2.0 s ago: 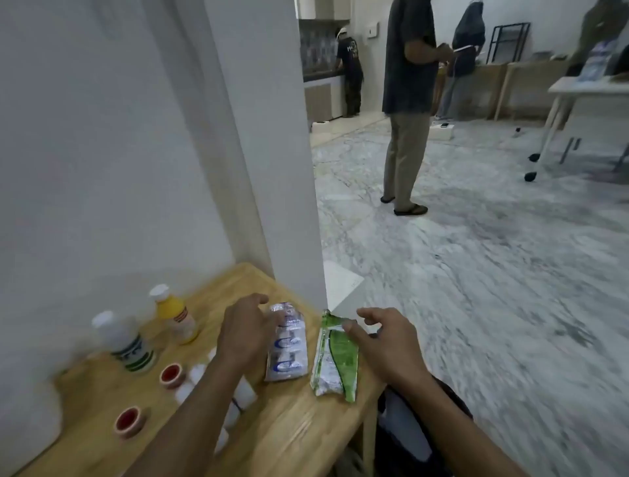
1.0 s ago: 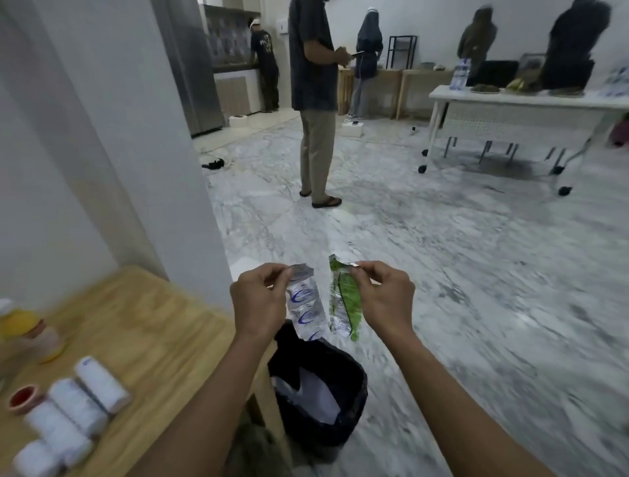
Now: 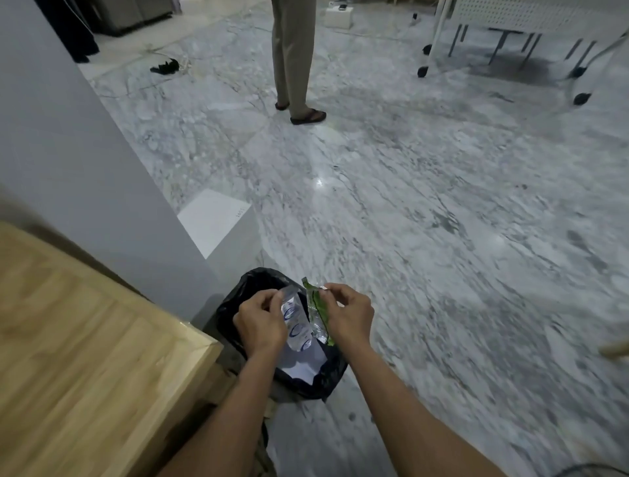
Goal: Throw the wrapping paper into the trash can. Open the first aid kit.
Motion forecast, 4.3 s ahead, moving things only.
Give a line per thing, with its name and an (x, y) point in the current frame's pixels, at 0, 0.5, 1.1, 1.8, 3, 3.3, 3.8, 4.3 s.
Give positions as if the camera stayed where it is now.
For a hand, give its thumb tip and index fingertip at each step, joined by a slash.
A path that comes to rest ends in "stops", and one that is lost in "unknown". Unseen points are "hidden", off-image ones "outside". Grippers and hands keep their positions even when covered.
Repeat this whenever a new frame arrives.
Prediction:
silver and blue wrapper: (296, 320) (296, 359) (296, 359) hidden hidden hidden hidden hidden
green wrapper: (317, 312) (316, 361) (316, 361) hidden hidden hidden hidden hidden
left hand: (279, 292)/(279, 293) (284, 292)/(268, 285) (300, 267)/(286, 251) unknown
right hand: (324, 290)/(324, 288) (311, 298)/(329, 283) (340, 259)/(347, 241) unknown

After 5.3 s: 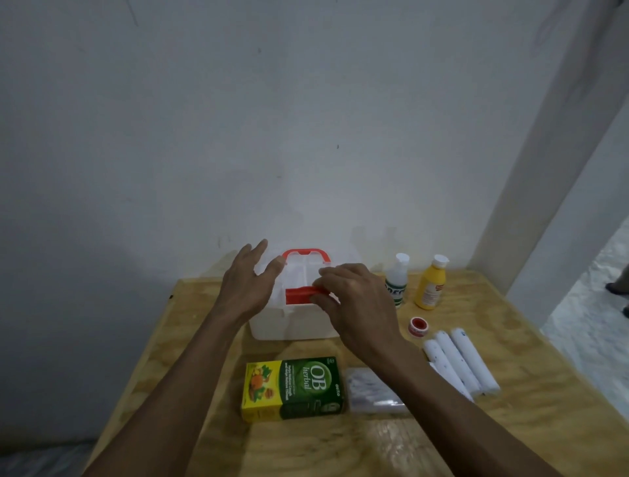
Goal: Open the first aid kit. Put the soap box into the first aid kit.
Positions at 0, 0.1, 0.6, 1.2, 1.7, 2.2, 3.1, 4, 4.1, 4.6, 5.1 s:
green and yellow OB Herbal box: (293, 388) (293, 388) (293, 388) (293, 388) (293, 388) (293, 388) (294, 386) (365, 317) (376, 280) (348, 269) (327, 289)
left hand: (280, 253)/(265, 236) (276, 253)/(261, 236) (273, 253)/(250, 241) (287, 287)/(266, 256) (292, 293)/(286, 276) (289, 298)/(282, 281) (287, 294)/(284, 280) (289, 294)/(285, 280) (287, 295)/(283, 281) stops
right hand: (309, 298)/(315, 289) (308, 296)/(314, 289) (312, 191)/(315, 184) (306, 167)/(315, 155) (318, 167)/(324, 154) (360, 275)/(362, 257) (310, 405)/(312, 348) (395, 337)/(390, 285) (402, 297)/(399, 253) (360, 271)/(360, 235) (327, 292)/(326, 258)

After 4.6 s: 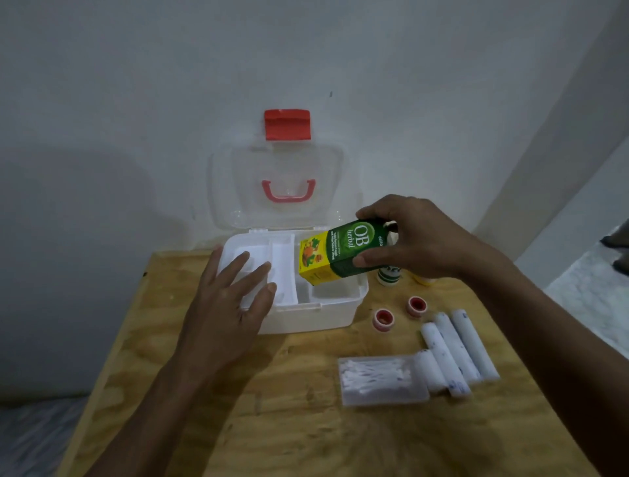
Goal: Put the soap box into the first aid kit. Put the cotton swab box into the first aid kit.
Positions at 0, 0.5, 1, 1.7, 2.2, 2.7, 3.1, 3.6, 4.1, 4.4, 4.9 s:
green and yellow OB Herbal box: (342, 251) (317, 272) (314, 277) (310, 285) (306, 291) stops
clear cotton swab box: (382, 380) (382, 380) (382, 380) (382, 380) (382, 380) (382, 380) (382, 380) (382, 380) (389, 386) (387, 384) (415, 321)
right hand: (356, 256)/(356, 210) (316, 278)/(317, 235) (312, 288)/(311, 253) (317, 261)/(299, 238) (288, 264)/(287, 231) (290, 265)/(284, 238) (293, 262)/(285, 238) (358, 273)/(353, 244) (406, 413)/(396, 343) (400, 414)/(393, 349) (439, 356)/(433, 288)

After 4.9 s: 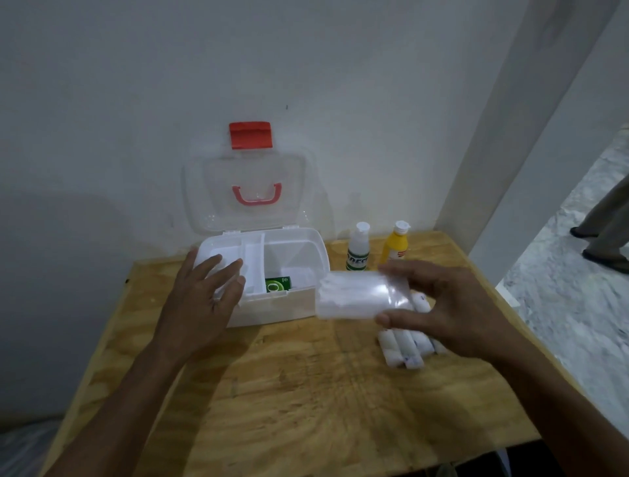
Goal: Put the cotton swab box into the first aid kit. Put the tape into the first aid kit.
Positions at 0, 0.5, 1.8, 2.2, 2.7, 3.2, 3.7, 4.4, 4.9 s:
clear cotton swab box: (362, 295) (307, 248) (291, 266) (284, 267) (277, 268) stops
left hand: (236, 279)/(237, 261) (236, 278)/(235, 260) (236, 279)/(237, 260) (234, 279)/(236, 261) (234, 279)/(236, 260) (234, 280)/(238, 261) (234, 279)/(238, 261) (249, 280)/(237, 262) (356, 330)/(353, 315)
right hand: (380, 322)/(378, 267) (307, 255)/(313, 216) (279, 275)/(282, 246) (282, 255)/(274, 241) (272, 249)/(268, 231) (253, 248)/(256, 229) (255, 243)/(258, 226) (387, 239)/(385, 232) (379, 290)/(381, 286)

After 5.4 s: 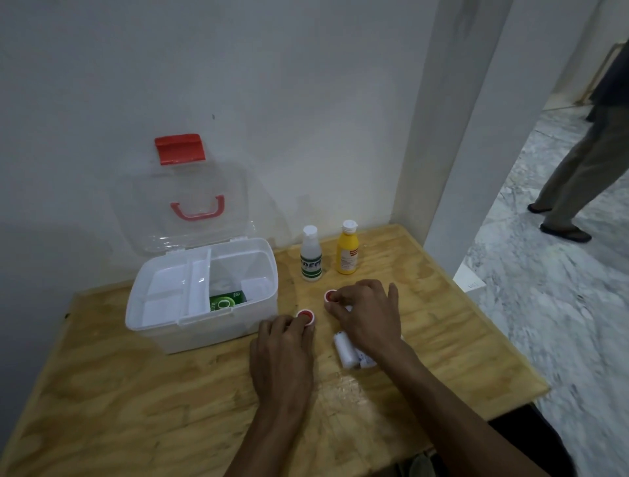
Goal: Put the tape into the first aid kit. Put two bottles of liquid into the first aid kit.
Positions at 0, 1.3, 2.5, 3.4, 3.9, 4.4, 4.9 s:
red and white tape roll: (306, 318) (148, 271) (153, 282) stops
red and white tape roll: (331, 296) (167, 258) (175, 269) stops
white bottle with green label: (311, 254) (311, 254) (311, 254) (311, 254) (312, 248) (317, 247) (267, 222)
yellow bottle with white cap: (347, 248) (347, 248) (347, 248) (347, 248) (347, 248) (350, 249) (324, 221)
left hand: (309, 325)/(306, 322) (151, 270)/(145, 264) (152, 270)/(140, 259) (323, 246)/(309, 224) (319, 240)/(312, 226) (324, 236)/(317, 225) (251, 186)/(241, 172)
right hand: (327, 297)/(330, 295) (157, 258)/(165, 254) (182, 257)/(188, 245) (349, 237)/(357, 218) (347, 233)/(352, 222) (354, 229)/(359, 222) (332, 190)/(336, 184)

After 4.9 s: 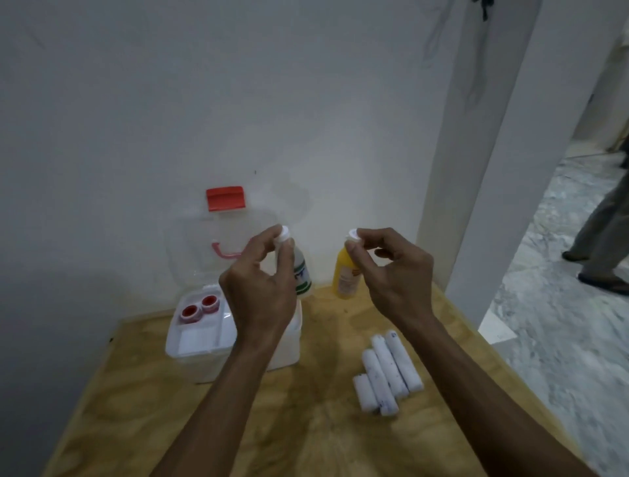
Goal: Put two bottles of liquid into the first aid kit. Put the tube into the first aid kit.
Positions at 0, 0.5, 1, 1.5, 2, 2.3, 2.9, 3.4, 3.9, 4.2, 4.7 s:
white bottle with green label: (297, 266) (256, 279) (267, 296) (270, 304) stops
yellow bottle with white cap: (347, 267) (280, 285) (282, 305) (282, 310) stops
short white gauze roll: (366, 392) (366, 392) (366, 392) (366, 392) (366, 392) (366, 392) (366, 392) (359, 394) (350, 388) (343, 386) (335, 376)
left hand: (286, 235)/(278, 223) (251, 254)/(249, 246) (268, 271)/(264, 265) (275, 282)/(273, 277) (265, 288)/(268, 275) (260, 288)/(264, 271) (357, 369)/(353, 350) (358, 383)/(362, 365) (357, 383)/(355, 372) (354, 378)/(347, 378) (345, 374)/(341, 359)
right hand: (355, 240)/(359, 234) (282, 263)/(287, 258) (278, 284)/(283, 278) (277, 292)/(282, 283) (277, 302)/(281, 290) (286, 298)/(290, 284) (391, 354)/(393, 343) (385, 372)/(382, 358) (376, 373)/(378, 377) (374, 375)/(378, 385) (367, 373)/(372, 363)

